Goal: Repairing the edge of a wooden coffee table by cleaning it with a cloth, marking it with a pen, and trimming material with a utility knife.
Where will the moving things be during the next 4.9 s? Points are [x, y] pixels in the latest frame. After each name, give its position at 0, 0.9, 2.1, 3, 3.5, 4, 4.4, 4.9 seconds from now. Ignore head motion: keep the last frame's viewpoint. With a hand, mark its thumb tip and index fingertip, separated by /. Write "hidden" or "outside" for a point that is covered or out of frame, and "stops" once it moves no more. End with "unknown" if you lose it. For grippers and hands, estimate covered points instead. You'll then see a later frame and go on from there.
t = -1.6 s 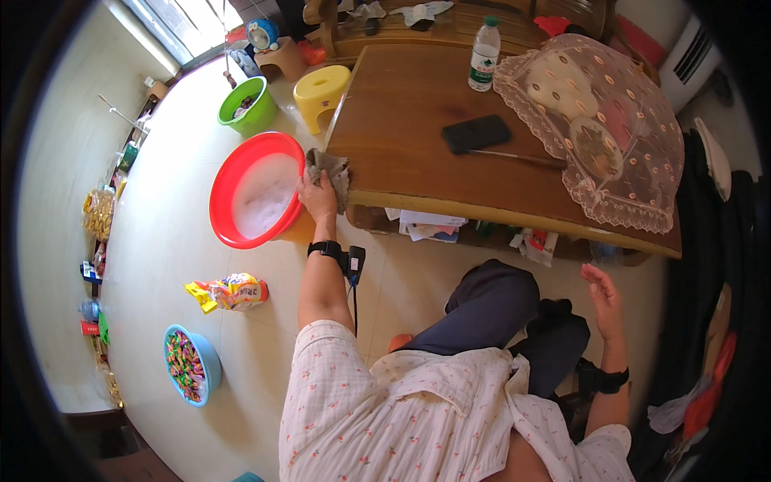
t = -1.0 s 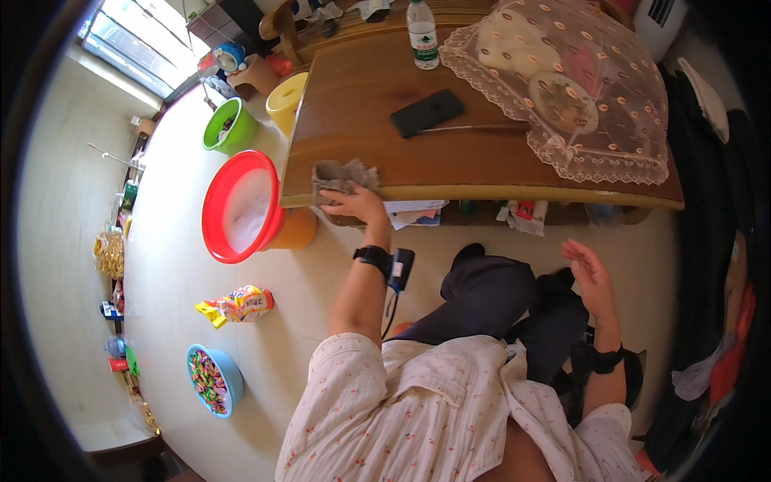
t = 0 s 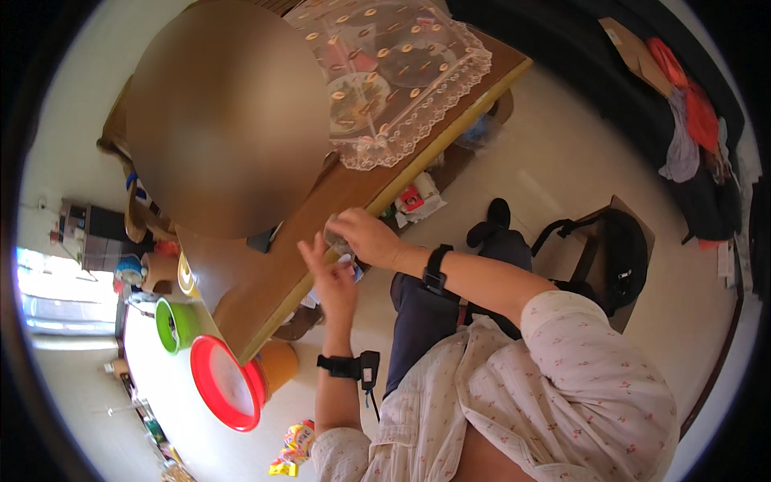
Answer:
grey-brown cleaning cloth: [339, 240] [453, 144] [468, 121] [476, 120] [467, 129] [474, 159] [379, 175] [331, 170]
long wooden-handled blade tool: [320, 178] [320, 178] [320, 178] [320, 178] [320, 178] [320, 178] [304, 204] [280, 225]
left hand: [342, 269]/[308, 239] [307, 261]/[290, 244] unknown
right hand: [350, 234]/[340, 218] [468, 142]/[470, 135] [484, 105]/[477, 102] [489, 109]/[495, 103] [479, 122]/[483, 114] [481, 145]/[480, 136] [392, 166]/[378, 134] [355, 187]/[343, 158]

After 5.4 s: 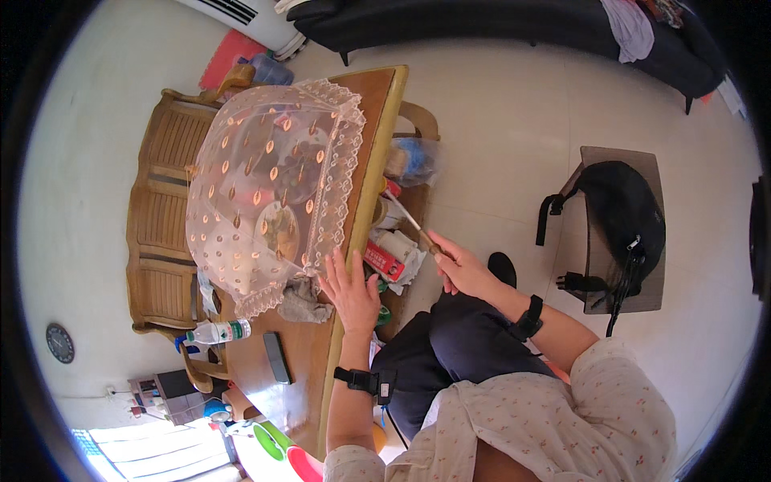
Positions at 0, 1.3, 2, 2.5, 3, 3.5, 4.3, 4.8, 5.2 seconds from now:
long wooden-handled blade tool: [417, 227] [414, 187] [416, 187] [416, 180] [421, 162] [424, 129] [431, 108] [429, 107] [433, 95]
left hand: [369, 280]/[352, 256] [350, 295]/[331, 270] unknown
right hand: [438, 259]/[429, 238] [423, 222]/[418, 202] [422, 223]/[416, 204] [423, 212]/[418, 196] [423, 190]/[419, 173] [426, 147]/[419, 135] [432, 126]/[429, 116] [432, 125]/[428, 114] [436, 113]/[432, 102]

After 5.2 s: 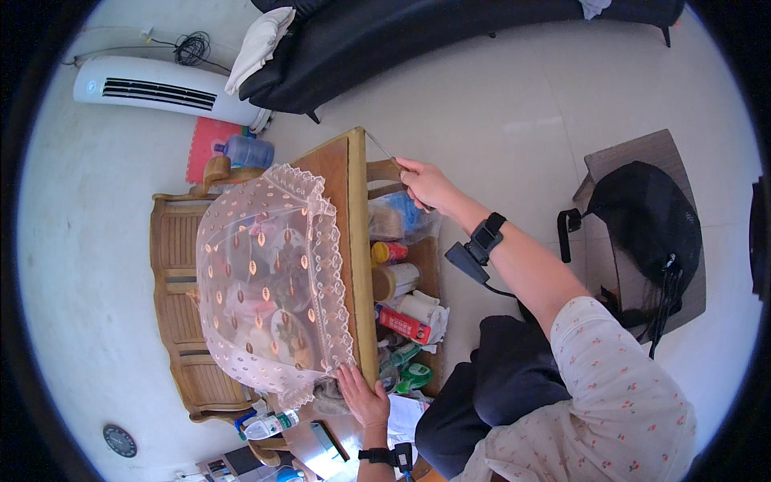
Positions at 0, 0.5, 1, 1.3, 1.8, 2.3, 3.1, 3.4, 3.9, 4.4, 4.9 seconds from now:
grey-brown cleaning cloth: [328, 396] [328, 396] [328, 396] [328, 396] [328, 396] [333, 392] [377, 288] [374, 254] [374, 207] [379, 158] [377, 160]
long wooden-handled blade tool: [393, 160] [388, 169] [402, 217] [361, 293] [345, 456] [338, 462] [344, 472] stops
left hand: [377, 383]/[351, 367] [377, 383]/[350, 367] [382, 384]/[355, 367] [380, 380]/[354, 366] [351, 453]/[347, 446] [353, 462]/[342, 464] [372, 401]/[344, 389] [372, 408]/[345, 398] stops
right hand: [405, 176]/[398, 162] [407, 191]/[398, 177] [413, 228]/[409, 218] [406, 312]/[397, 291] [364, 439]/[361, 429] [344, 389]/[325, 388] [376, 295]/[380, 264] [373, 237]/[373, 217] [374, 187]/[379, 177] [370, 134]/[366, 137] [368, 135]/[363, 140]

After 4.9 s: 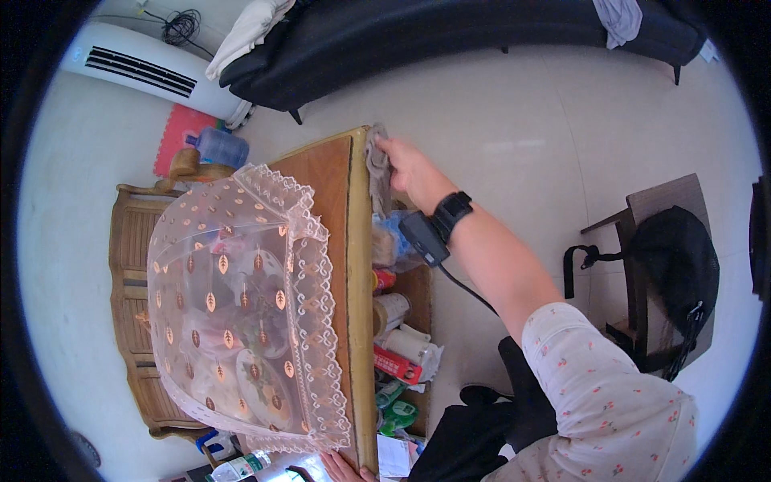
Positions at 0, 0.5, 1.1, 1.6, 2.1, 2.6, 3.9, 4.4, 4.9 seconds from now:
grey-brown cleaning cloth: [378, 169] [377, 206] [335, 198] [345, 182] [351, 302] [375, 450] [357, 473] outside outside
left hand: [365, 465]/[333, 452] [362, 467]/[331, 455] [363, 463]/[332, 451] [367, 461]/[335, 449] [366, 454]/[333, 441] [355, 464]/[323, 459] [394, 467]/[376, 459] outside outside
right hand: [372, 137]/[363, 142] [366, 152]/[357, 157] [358, 190]/[346, 186] [366, 192]/[361, 183] [371, 298]/[367, 293] [368, 422]/[363, 411] [394, 461]/[388, 453] [407, 454]/[402, 447] [418, 451]/[415, 443]

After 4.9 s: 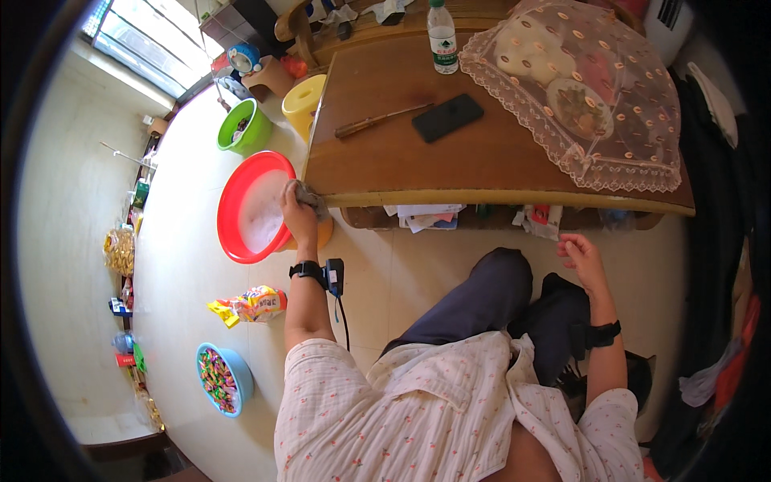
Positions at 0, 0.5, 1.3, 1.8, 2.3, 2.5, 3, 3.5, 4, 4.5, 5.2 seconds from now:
grey-brown cleaning cloth: [308, 198] [364, 166] stops
long wooden-handled blade tool: [378, 119] [378, 119] [388, 60] [552, 226] [546, 217] [548, 212] [563, 205] [592, 202] [604, 215] [614, 229] [605, 224]
left hand: [300, 200]/[299, 181] [365, 117]/[356, 93] [389, 77]/[388, 69] [563, 223]/[565, 238] [556, 233]/[555, 215] [554, 225]/[556, 207] [579, 214]/[576, 201] [604, 207]/[602, 197] [611, 215]/[611, 226] [610, 226]/[604, 238] [621, 208]/[620, 219]
right hand: [567, 242]/[562, 237] [597, 254]/[592, 247] [693, 217]/[694, 213] [582, 206]/[570, 202] [571, 199]/[562, 198] [576, 198]/[566, 196] [589, 191]/[578, 191] [618, 190]/[609, 191] [622, 207]/[613, 205] [617, 226]/[625, 221] [609, 241]/[618, 231]

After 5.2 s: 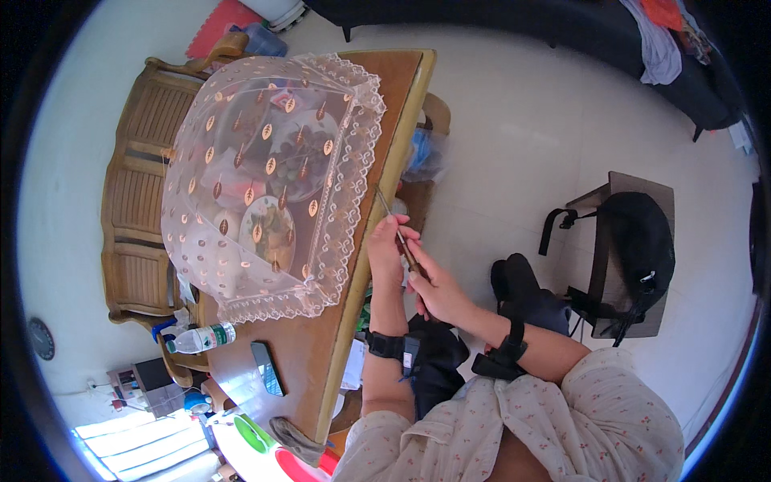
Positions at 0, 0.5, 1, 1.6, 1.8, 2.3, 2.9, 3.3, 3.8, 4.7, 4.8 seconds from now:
long wooden-handled blade tool: [404, 243] [410, 237] [412, 217] [422, 202] [430, 194] [435, 173] [434, 167] [431, 157] [433, 145] [436, 115] [432, 116]
left hand: [387, 217]/[402, 218] [392, 201]/[409, 208] [396, 182]/[408, 191] [395, 204]/[398, 197] [358, 273]/[343, 252] [363, 302]/[337, 276] [363, 301]/[335, 274] unknown
right hand: [412, 277]/[411, 241] [418, 253]/[413, 228] [421, 231]/[416, 206] [429, 214]/[424, 189] [435, 202]/[427, 179] [437, 175]/[429, 161] [435, 168]/[429, 155] [432, 157]/[428, 144] [434, 142]/[429, 132] [440, 110]/[436, 102] [437, 111]/[432, 104]

